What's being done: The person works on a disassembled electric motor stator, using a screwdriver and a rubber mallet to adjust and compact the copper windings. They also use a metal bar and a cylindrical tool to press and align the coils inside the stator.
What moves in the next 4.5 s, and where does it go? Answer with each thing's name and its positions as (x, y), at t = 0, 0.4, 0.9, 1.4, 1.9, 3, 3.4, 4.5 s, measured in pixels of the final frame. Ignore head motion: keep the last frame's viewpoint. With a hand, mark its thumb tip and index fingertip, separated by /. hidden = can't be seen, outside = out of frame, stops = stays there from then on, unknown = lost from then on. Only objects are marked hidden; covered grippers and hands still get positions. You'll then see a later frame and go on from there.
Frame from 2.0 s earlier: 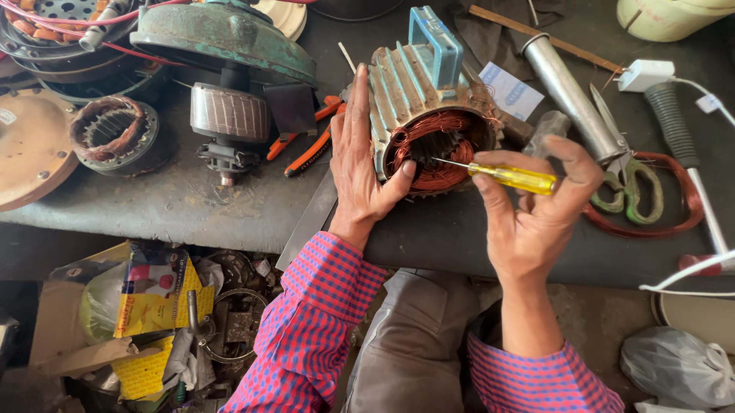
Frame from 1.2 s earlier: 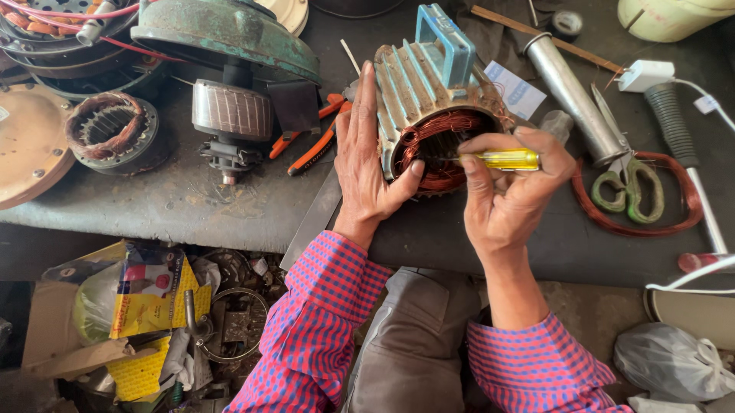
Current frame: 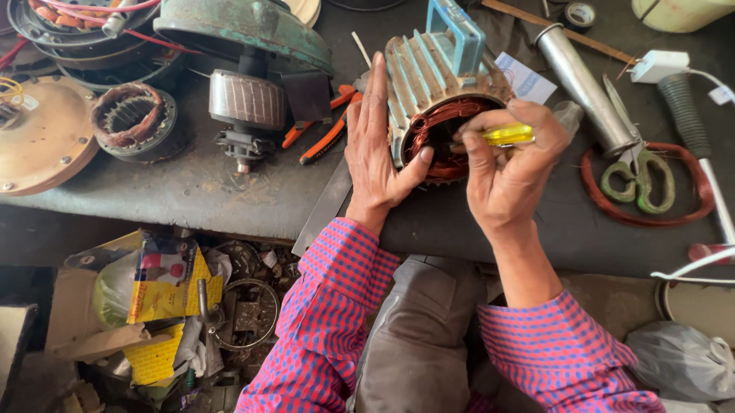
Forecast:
yellow-handled screwdriver: (491, 137) (484, 143) (497, 161) (496, 179) (494, 180) (479, 211) (466, 229) (481, 205)
right hand: (466, 136)/(516, 117) (462, 137)/(503, 116) (467, 160)/(540, 136) (466, 172)/(522, 178) (465, 172)/(522, 179) (444, 192)/(478, 195) (444, 198)/(451, 214) (448, 185)/(474, 196)

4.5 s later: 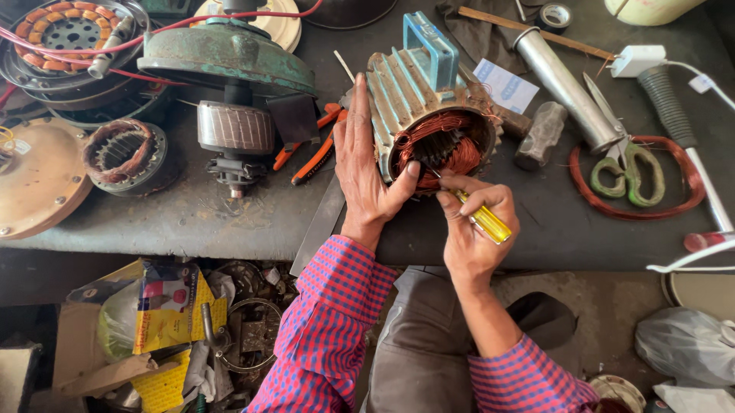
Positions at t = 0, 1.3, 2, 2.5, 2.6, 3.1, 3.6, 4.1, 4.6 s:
yellow-handled screwdriver: (474, 211) (478, 155) (497, 178) (481, 176) (480, 174) (477, 166) (463, 155) (487, 162) (487, 160)
right hand: (440, 193)/(466, 202) (435, 165)/(461, 158) (462, 178)/(514, 168) (450, 171)/(505, 173) (450, 169)/(505, 168) (443, 163)/(496, 153) (439, 158)/(477, 135) (466, 160)/(507, 145) (460, 156)/(497, 146)

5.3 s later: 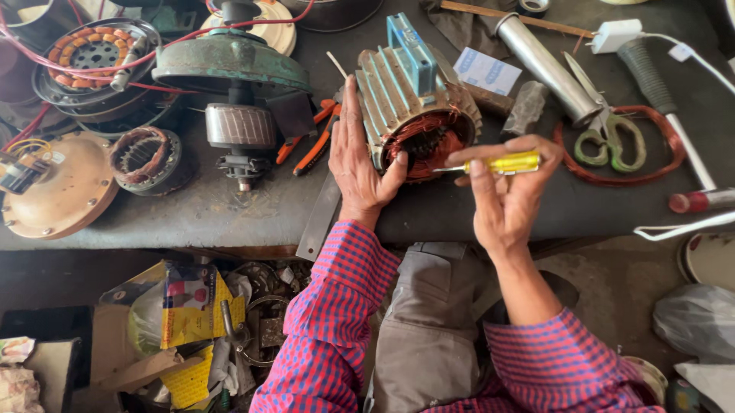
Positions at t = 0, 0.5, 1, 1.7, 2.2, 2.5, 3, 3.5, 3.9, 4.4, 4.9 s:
ribbed motor stator with copper windings: (416, 108) (420, 118) (419, 122) (420, 128) stops
yellow-handled screwdriver: (493, 165) (434, 202) (440, 219) (537, 292) (553, 285) (595, 130) (520, 37) (503, 71) stops
flat metal bar: (327, 198) (327, 198) (327, 198) (327, 198) (367, 296) (383, 289) (333, 337) (445, 338) (464, 327) (465, 295) (473, 296)
shiny metal cylinder: (548, 70) (548, 70) (548, 70) (548, 70) (548, 70) (548, 70) (543, 65) (580, 80) (601, 203) (619, 238) (553, 224)
left hand: (409, 148)/(345, 84) (417, 175)/(350, 98) (417, 187)/(352, 116) (347, 246)/(309, 205) (375, 349)/(376, 334) (388, 327)/(404, 308) (403, 390)/(413, 366) (456, 400)/(450, 354) (477, 350)/(478, 323) (474, 291)/(482, 274) (476, 285)/(488, 268)
right hand: (479, 160)/(510, 155) (430, 197)/(426, 168) (438, 219)/(428, 183) (504, 266)/(495, 250) (510, 258)/(504, 233) (574, 121)/(559, 101) (550, 90)/(552, 44) (611, 105)/(607, 74) (663, 237)/(624, 195) (678, 284)/(638, 233) (563, 274)/(575, 209)

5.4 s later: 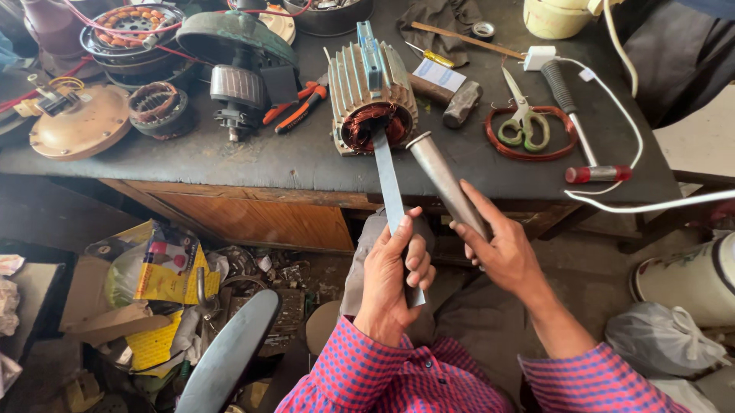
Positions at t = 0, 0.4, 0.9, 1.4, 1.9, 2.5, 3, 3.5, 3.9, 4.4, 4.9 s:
shiny metal cylinder: (452, 195) (439, 190) (430, 197) (451, 197) (433, 188) (452, 175) (459, 192) (455, 193) (430, 180) (443, 160) (452, 165)
left hand: (401, 218)/(418, 211) (404, 221)/(422, 214) (405, 224)/(423, 217) (405, 226)/(423, 217) (403, 225)/(419, 214) (406, 220)/(420, 211) (416, 228)/(424, 225) (412, 222)/(418, 212) stops
right hand: (460, 227)/(467, 182) (449, 227)/(453, 181) (441, 227)/(445, 184) (454, 226)/(462, 182) (446, 215)/(460, 169) (456, 213)/(467, 169) (463, 227)/(472, 183) (460, 225)/(469, 182) (438, 211)/(443, 165) (448, 204)/(461, 158) (455, 205)/(467, 161)

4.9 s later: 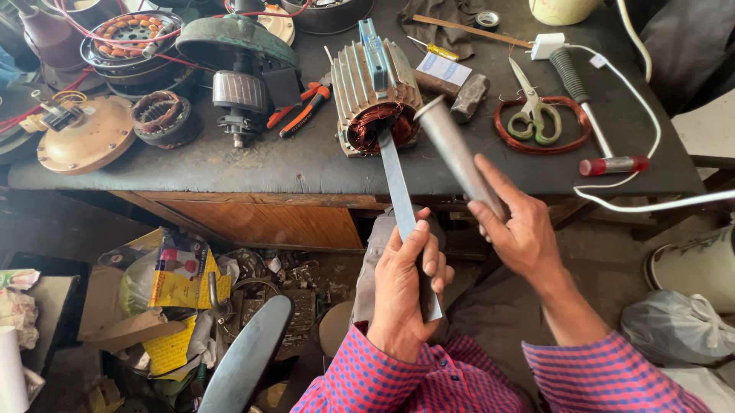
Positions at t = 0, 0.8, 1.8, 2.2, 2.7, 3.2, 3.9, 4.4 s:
shiny metal cylinder: (463, 164) (451, 183) (466, 192) (460, 188) (446, 172) (453, 181) (463, 156) (455, 158)
left hand: (419, 223)/(428, 213) (422, 239)/(431, 226) (412, 222)/(427, 214) (406, 217)/(424, 209) (406, 218)/(424, 210) (405, 217)/(423, 208) (407, 220)/(424, 211) (407, 223)/(424, 212)
right hand: (467, 205)/(478, 158) (462, 224)/(467, 178) (473, 226)/(481, 183) (469, 222)/(476, 178) (459, 210)/(465, 166) (461, 214)/(466, 172) (462, 203)/(471, 158) (457, 204)/(468, 158)

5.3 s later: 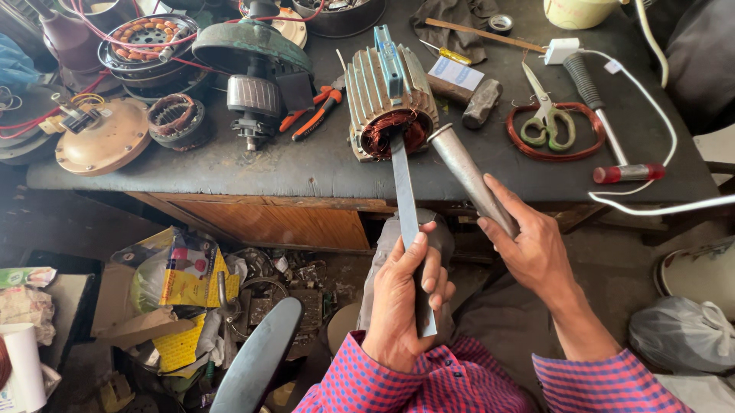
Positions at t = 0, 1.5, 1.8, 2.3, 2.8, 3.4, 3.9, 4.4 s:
flat metal bar: (409, 231) (415, 239) (419, 266) (491, 264) (507, 269) stops
shiny metal cylinder: (474, 185) (487, 199) (482, 230) (484, 235) (504, 233) (498, 233) (494, 231) (502, 235)
left hand: (417, 234)/(434, 223) (437, 262)/(442, 252) (439, 314)/(434, 301) (462, 333)/(448, 311) (424, 196)/(411, 181) (409, 175)/(393, 150) (398, 77)/(371, 27) (382, 112)/(398, 59)
right hand: (481, 220)/(492, 177) (495, 236)/(506, 192) (488, 260)/(483, 222) (485, 267)/(468, 271) (496, 271)/(491, 281) (490, 274)/(489, 285) (491, 276)/(491, 282) (498, 277)/(494, 281)

